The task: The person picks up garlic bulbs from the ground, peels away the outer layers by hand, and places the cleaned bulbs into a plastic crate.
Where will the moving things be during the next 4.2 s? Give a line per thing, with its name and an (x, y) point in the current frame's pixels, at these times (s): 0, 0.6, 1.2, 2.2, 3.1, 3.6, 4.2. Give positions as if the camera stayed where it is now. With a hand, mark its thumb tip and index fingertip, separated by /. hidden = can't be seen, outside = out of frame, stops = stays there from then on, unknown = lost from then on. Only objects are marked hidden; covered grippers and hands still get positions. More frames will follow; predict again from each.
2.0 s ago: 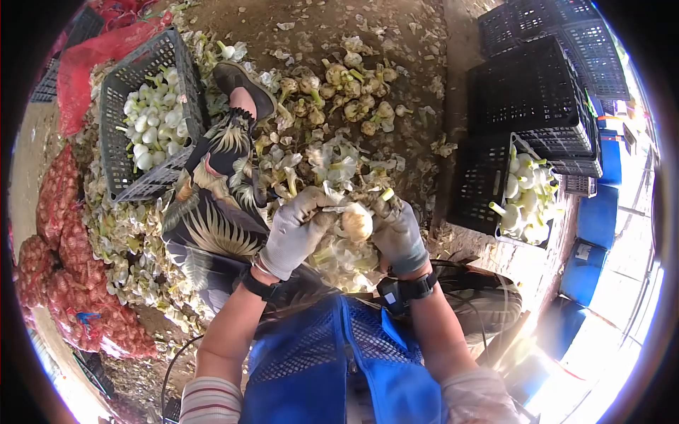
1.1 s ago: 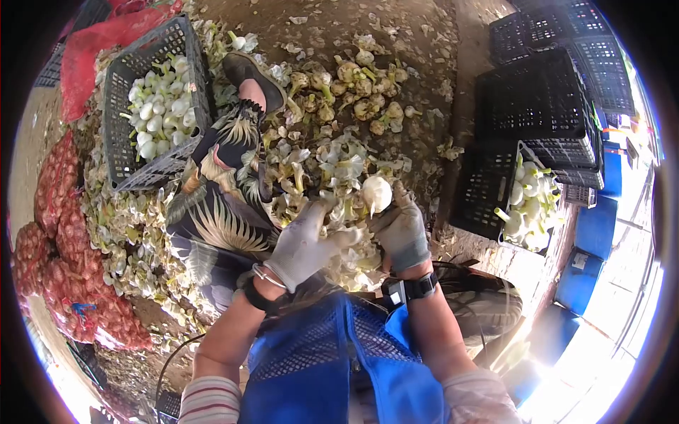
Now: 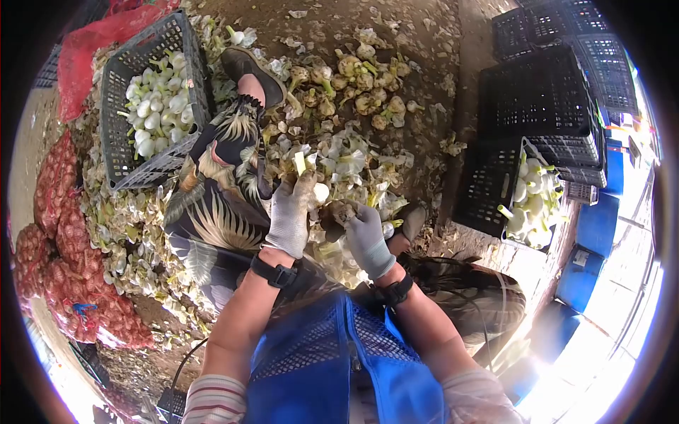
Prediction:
garlic bulb: (317, 192) (325, 191) (317, 192) (314, 187) (166, 113) hidden hidden
left hand: (309, 173)/(315, 172) (314, 174)/(324, 173) (300, 171)/(316, 170) (307, 167)/(312, 161) (158, 107)/(141, 88) (328, 158)/(321, 152) (345, 180)/(333, 151)
right hand: (342, 220)/(333, 204) (343, 214)/(333, 205) (340, 208)/(337, 195) (344, 198)/(334, 186) (338, 169)/(336, 174) (328, 106)/(338, 103) (376, 150)/(365, 163)

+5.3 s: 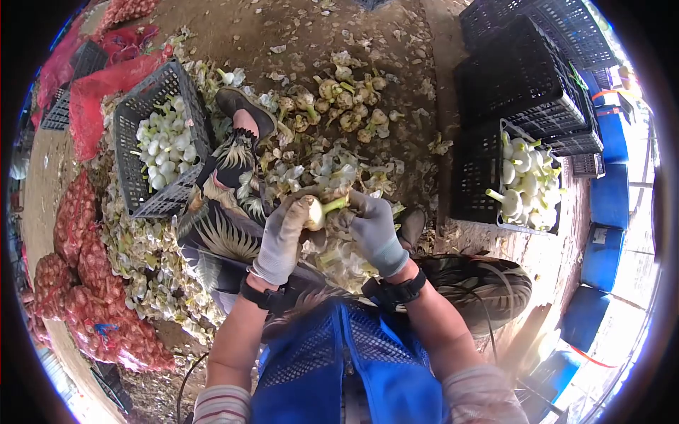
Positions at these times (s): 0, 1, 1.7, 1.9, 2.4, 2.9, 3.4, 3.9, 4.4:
garlic bulb: (311, 212) (329, 216) (335, 214) (335, 219) (353, 211) (354, 205) (352, 207) (316, 215) hidden
left hand: (303, 204)/(318, 198) (309, 210)/(325, 211) (318, 222)/(317, 206) (319, 220)/(324, 208) (309, 240)/(306, 242) (320, 221)/(314, 209) (287, 205)/(283, 196) (303, 231)/(308, 224) (297, 220)/(283, 188)
right hand: (336, 217)/(329, 202) (336, 220)/(333, 209) (355, 213)/(351, 202) (345, 225)/(346, 212) (369, 215)/(365, 194) (370, 202)/(359, 193) (337, 221)/(339, 204) (336, 203)/(331, 205) (307, 238)/(300, 204)

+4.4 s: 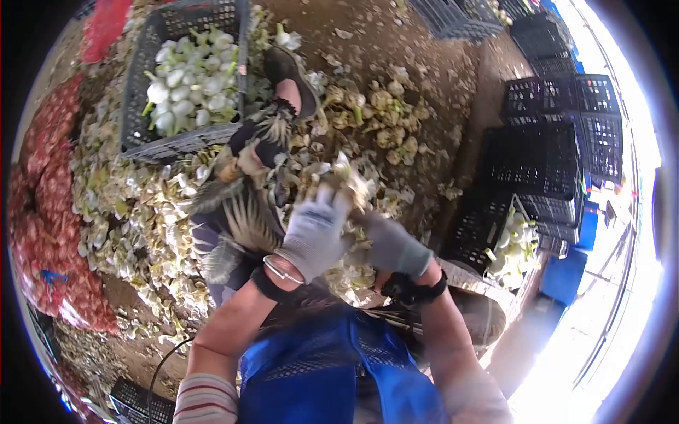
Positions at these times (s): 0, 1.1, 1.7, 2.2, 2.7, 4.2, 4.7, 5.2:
large garlic bulb: (386, 138) (341, 203) (344, 208) (342, 203) (335, 215) (350, 243) (358, 259) (376, 225)
left hand: (346, 234)/(344, 196) (367, 214)/(363, 177) (383, 237)/(377, 193) (382, 234)/(381, 195) (367, 224)/(370, 214) (396, 248)/(396, 242) (412, 277)/(404, 272) (369, 236)/(366, 220)
right hand: (352, 256)/(350, 216) (411, 179)/(400, 175) (398, 227)/(395, 199) (404, 222)/(400, 202) (391, 239)/(390, 209) (418, 258)/(416, 242) (424, 271)/(425, 274) (441, 255)/(436, 249)

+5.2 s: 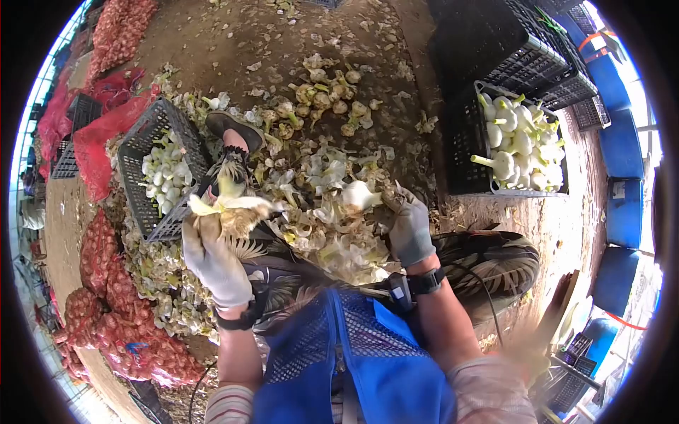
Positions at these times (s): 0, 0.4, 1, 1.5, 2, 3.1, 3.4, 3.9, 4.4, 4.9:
large garlic bulb: (356, 197) (339, 207) (346, 217) (360, 205) (345, 213) (467, 162) (585, 158) hidden hidden hidden
garlic bulb: (348, 129) (348, 129) (348, 129) (348, 129) (348, 129) (348, 129) (348, 129) (348, 129) (346, 127) (297, 172)
left hand: (222, 212)/(222, 202) (329, 224)/(324, 198) (306, 222)/(312, 205) (314, 236)/(306, 234) (327, 229)/(322, 228) (353, 219)/(348, 209) (331, 202)/(325, 205) (371, 209)/(372, 178) (305, 184)/(306, 188) (296, 171)/(295, 166)
right hand: (383, 192)/(378, 188) (367, 204)/(364, 190) (360, 204)/(359, 194) (386, 191)/(380, 182) (360, 221)/(360, 203) (501, 170)/(498, 161) (595, 169)/(595, 162) (393, 219)/(381, 204) (352, 135)/(349, 125) (317, 174)/(313, 152)

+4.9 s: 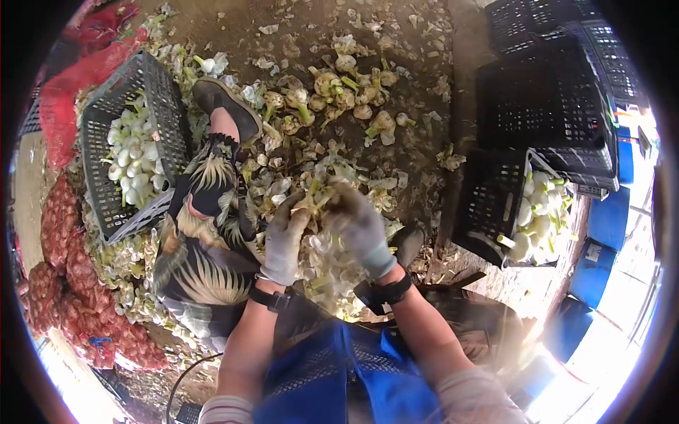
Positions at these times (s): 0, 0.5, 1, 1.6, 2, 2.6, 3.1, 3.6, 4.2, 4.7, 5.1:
garlic bulb: (308, 207) (316, 257) (313, 297) (333, 278) (353, 274) (339, 269) (337, 268) (302, 268) hidden hidden hidden
garlic bulb: (383, 123) (383, 123) (383, 123) (383, 123) (383, 123) (383, 123) (383, 123) (383, 123) (383, 123) (380, 130) (307, 208)
left hand: (310, 212)/(305, 195) (317, 270)/(318, 233) (298, 278)/(327, 274) (308, 273)/(312, 263) (328, 294)/(316, 286) (325, 287)/(323, 274) (331, 293)/(316, 279) (295, 273)/(290, 260) (292, 247)/(290, 242) (296, 224)/(298, 213) (310, 231)/(291, 203)
right hand: (333, 216)/(333, 186) (347, 253)/(338, 237) (349, 282)/(327, 268) (352, 261)/(346, 248) (376, 258)/(364, 248) (365, 254)/(364, 249) (368, 249)/(362, 243) (318, 250)/(311, 237) (348, 222)/(345, 217) (384, 131)/(380, 117) (322, 215)/(321, 201)

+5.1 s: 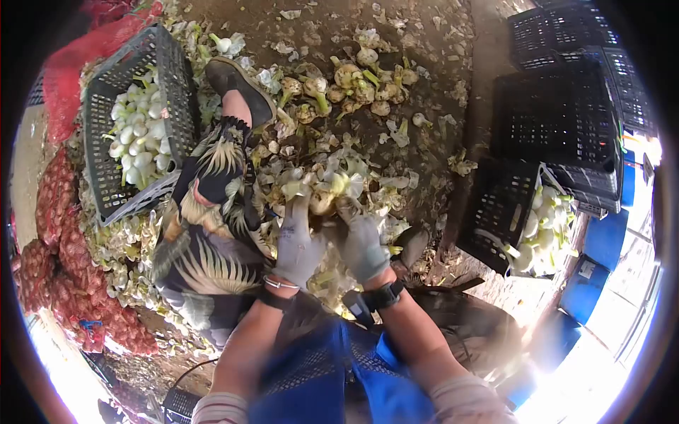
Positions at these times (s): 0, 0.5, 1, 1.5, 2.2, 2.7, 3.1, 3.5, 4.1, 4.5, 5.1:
garlic bulb: (321, 201) (306, 240) (318, 253) (312, 269) (359, 257) (352, 258) (379, 243) (379, 242) (127, 164) hidden hidden
garlic bulb: (306, 112) (306, 112) (306, 112) (306, 112) (306, 112) (306, 112) (306, 112) (306, 112) (306, 112) (306, 112) (313, 205)
left hand: (324, 226)/(307, 195) (313, 255)/(309, 225) (323, 274)/(322, 241) (287, 249)/(326, 264) (293, 266)/(302, 260) (334, 273)/(335, 268) (312, 285)/(312, 279) (296, 256)/(303, 247) (286, 254)/(286, 241) (281, 215)/(279, 223) (304, 222)/(279, 182)
right hand: (337, 210)/(336, 196) (351, 244)/(343, 228) (364, 265)/(353, 243) (362, 269)/(345, 242) (389, 248)/(377, 243) (382, 262)/(383, 248) (406, 241)/(393, 237) (402, 242)/(386, 226) (299, 281)/(293, 238) (313, 139)/(316, 125) (317, 182)/(313, 171)

